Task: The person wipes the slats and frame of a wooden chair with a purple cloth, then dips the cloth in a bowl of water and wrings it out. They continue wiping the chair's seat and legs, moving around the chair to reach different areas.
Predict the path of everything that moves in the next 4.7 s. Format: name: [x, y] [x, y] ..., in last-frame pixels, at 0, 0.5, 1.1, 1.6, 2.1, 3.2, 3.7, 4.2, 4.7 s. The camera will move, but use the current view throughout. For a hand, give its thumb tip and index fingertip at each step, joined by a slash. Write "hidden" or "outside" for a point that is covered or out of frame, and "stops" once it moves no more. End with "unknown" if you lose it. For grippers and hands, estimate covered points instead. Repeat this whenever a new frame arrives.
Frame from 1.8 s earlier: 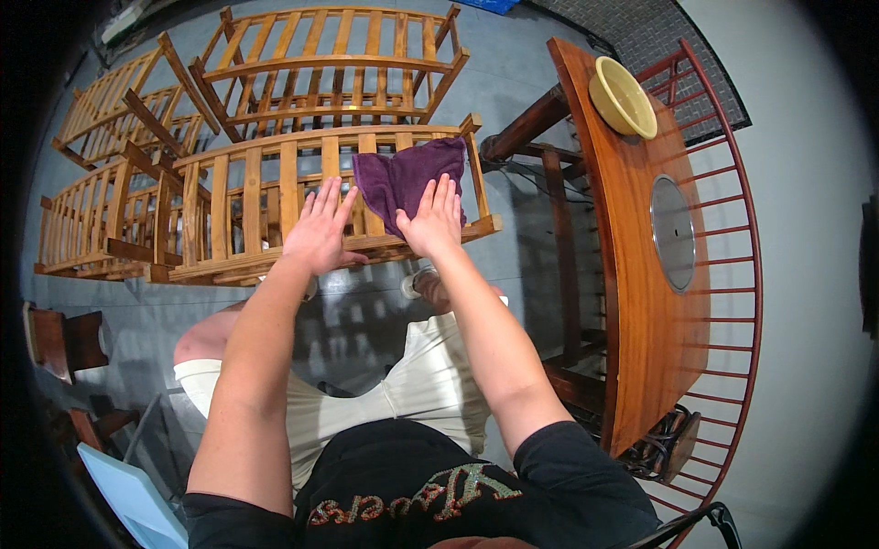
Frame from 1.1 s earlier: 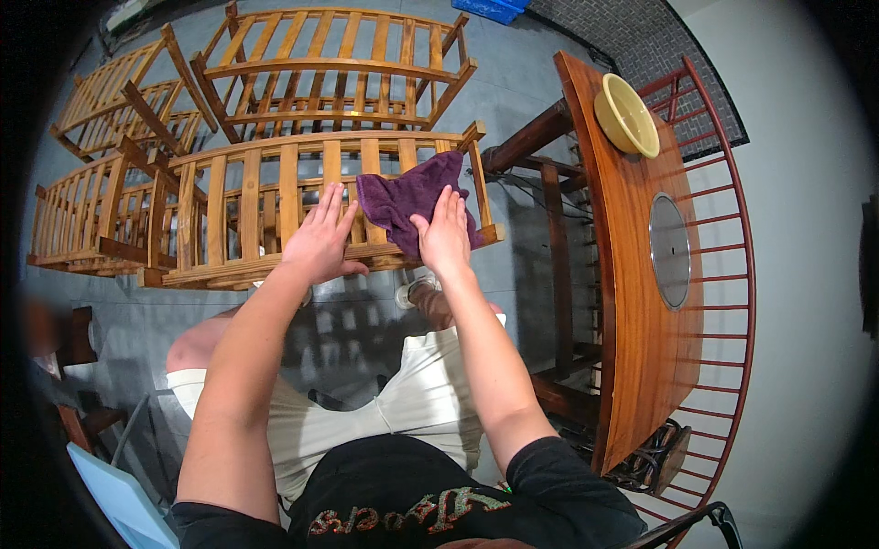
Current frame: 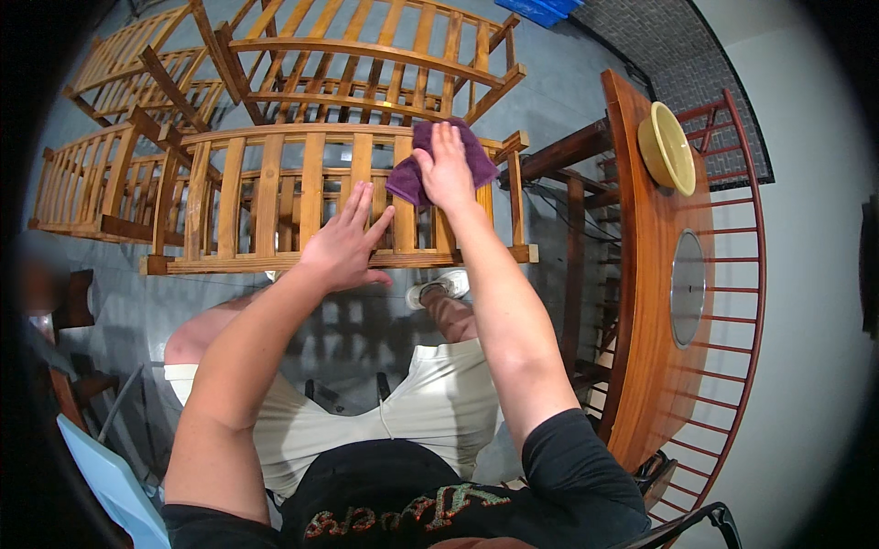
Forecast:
purple cloth: [441, 163] [426, 155] [417, 196] [416, 229] [448, 230] [430, 153] [429, 154] [428, 177] [426, 204]
left hand: [389, 280]/[389, 205] [392, 270]/[372, 201] [387, 260]/[374, 180] [385, 262]/[378, 185] [388, 263]/[381, 189] [394, 265]/[410, 226] [389, 270]/[404, 229] [374, 289]/[393, 250] [378, 297]/[393, 257]
right hand: [414, 149]/[439, 123] [404, 155]/[400, 134] [404, 208]/[394, 191] [402, 255]/[396, 244] [462, 268]/[451, 243] [442, 147]/[447, 144] [439, 155]/[447, 148] [437, 189]/[445, 179] [434, 221]/[440, 210]

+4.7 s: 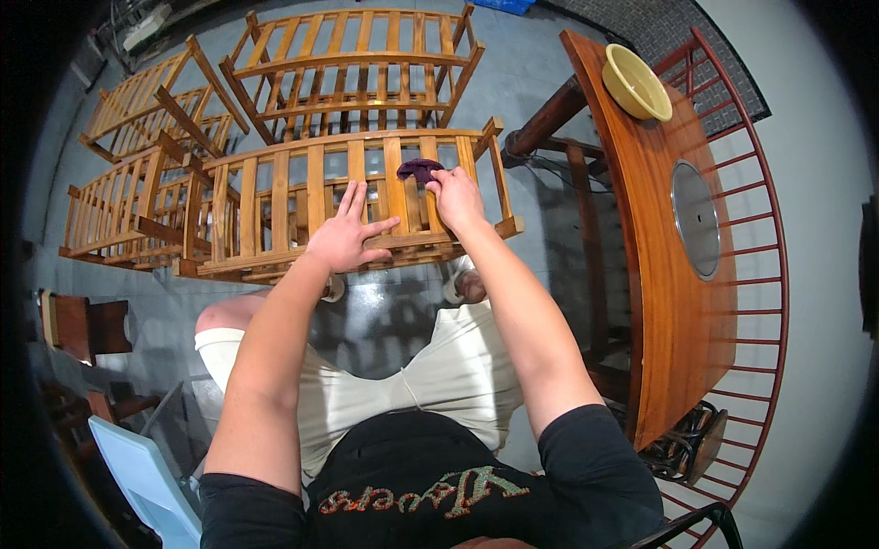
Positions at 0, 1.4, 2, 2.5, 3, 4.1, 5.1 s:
purple cloth: [420, 172] [426, 159] [428, 148] [428, 168] [430, 210] [467, 191] [426, 211]
left hand: [388, 255]/[396, 218] [396, 249]/[404, 215] [396, 248]/[403, 211] [390, 249]/[399, 213] [393, 246]/[400, 210] [428, 240]/[456, 225] [428, 245]/[409, 197]
right hand: [429, 184]/[434, 175] [437, 161]/[439, 160] [433, 137]/[435, 137] [435, 173]/[439, 171] [436, 222]/[447, 220] [467, 204]/[475, 205] [447, 190]/[443, 176]

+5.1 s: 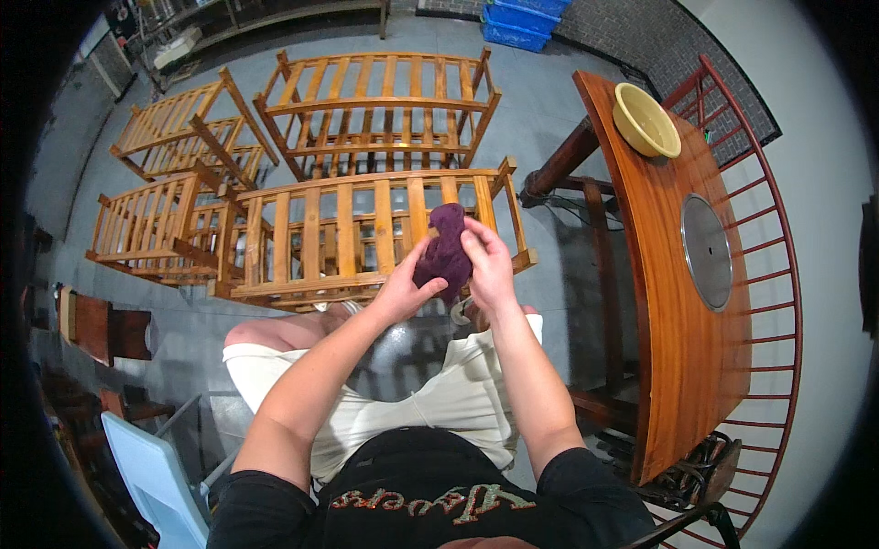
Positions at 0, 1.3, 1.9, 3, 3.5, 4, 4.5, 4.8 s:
purple cloth: [445, 253] [360, 334] [359, 250] [365, 246] [371, 228] [372, 207] [368, 218] [368, 222]
left hand: [447, 283]/[430, 239] [324, 334]/[322, 319] [352, 256]/[336, 233] [355, 251]/[348, 227] [354, 218]/[348, 195] [354, 194]/[357, 180] [355, 209]/[357, 195] [355, 221]/[357, 207]
right hand: [464, 234]/[461, 220] [398, 329]/[396, 316] [377, 252]/[381, 228] [383, 240]/[388, 228] [381, 209]/[384, 203] [379, 191]/[383, 184] [379, 207]/[383, 195] [381, 209]/[389, 206]

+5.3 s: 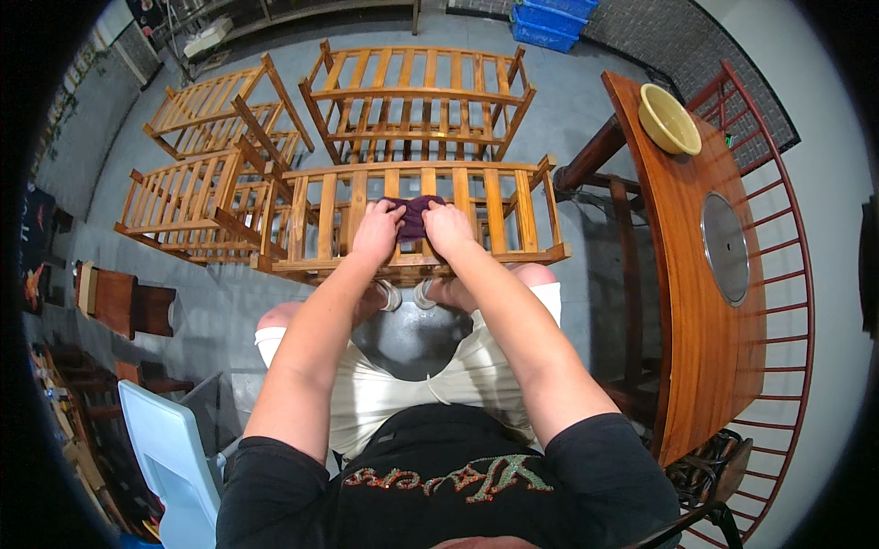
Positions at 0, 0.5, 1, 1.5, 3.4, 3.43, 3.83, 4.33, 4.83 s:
purple cloth: [413, 217] [414, 225] [412, 242] [402, 241] [317, 240] [318, 240] [325, 221] [326, 192] [318, 213]
left hand: [400, 224]/[402, 209] [397, 237]/[400, 217] [386, 255]/[397, 242] [372, 265]/[376, 255] [298, 229]/[299, 225] [299, 229]/[300, 224] [300, 199]/[300, 197] [304, 172]/[303, 167] [298, 204]/[300, 200]
right hand: [428, 220]/[433, 221] [429, 235]/[432, 234] [427, 262]/[426, 247] [417, 257]/[414, 244] [332, 249]/[322, 234] [333, 247]/[322, 234] [335, 204]/[327, 199] [339, 174]/[331, 169] [332, 206]/[327, 206]

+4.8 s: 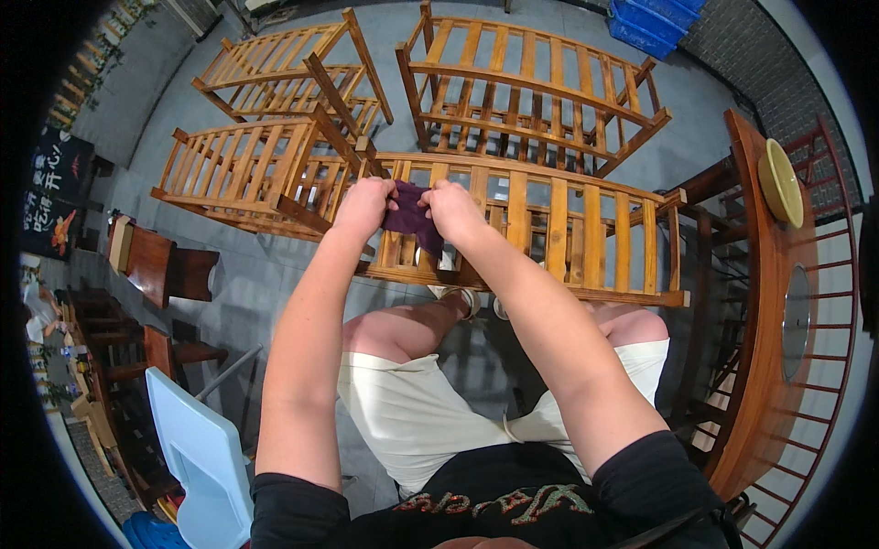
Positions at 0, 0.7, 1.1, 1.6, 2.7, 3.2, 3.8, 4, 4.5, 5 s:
purple cloth: [412, 215] [399, 252] [437, 253] [482, 252] [495, 196] [495, 188] [481, 245] [483, 244] [451, 259] [379, 247]
left hand: [387, 201]/[390, 196] [386, 260]/[385, 253] [438, 265]/[437, 258] [477, 265]/[479, 247] [473, 179]/[481, 170] [470, 169]/[479, 160] [464, 239]/[473, 232] [466, 251]/[479, 237] [422, 268]/[441, 249] [361, 261]/[375, 240]
right hand: [431, 210]/[423, 208] [422, 260]/[425, 258] [470, 267]/[472, 264] [507, 279]/[512, 261] [519, 188]/[516, 183] [516, 171]/[526, 175] [500, 241]/[505, 242] [502, 259]/[501, 252] [472, 271]/[475, 271] [405, 261]/[404, 256]

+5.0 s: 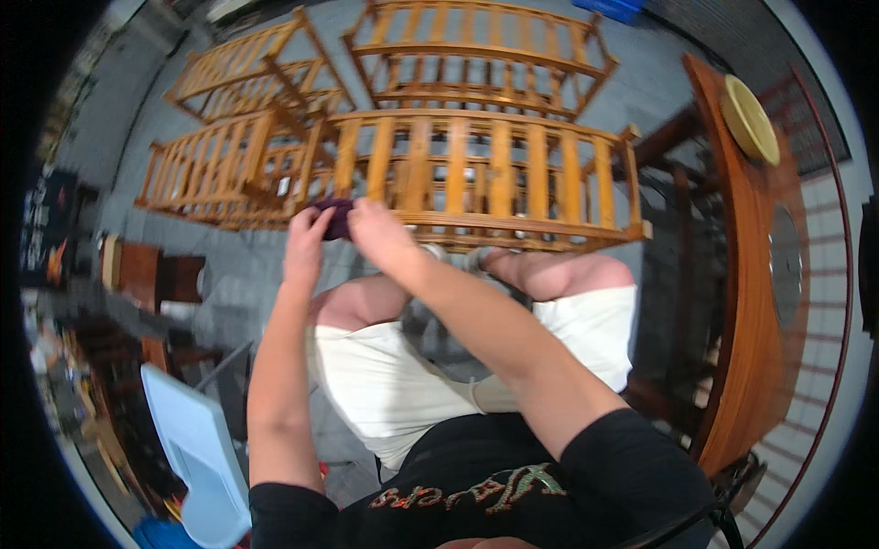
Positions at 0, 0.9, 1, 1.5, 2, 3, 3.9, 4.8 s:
purple cloth: [335, 218] [405, 217] [430, 219] [519, 225] [582, 236] [471, 288] [495, 297] [478, 292]
left hand: [321, 234]/[331, 212] [381, 220]/[388, 211] [403, 222]/[411, 212] [494, 230]/[502, 220] [561, 239]/[568, 229] [469, 282]/[463, 251] [436, 267]/[428, 236] [405, 271]/[389, 238]
right hand: [359, 228]/[360, 224] [434, 237]/[434, 232] [459, 240]/[459, 235] [553, 248]/[553, 241] [613, 250]/[609, 244] [486, 272]/[474, 266] [541, 259]/[533, 253] [549, 261]/[550, 235]

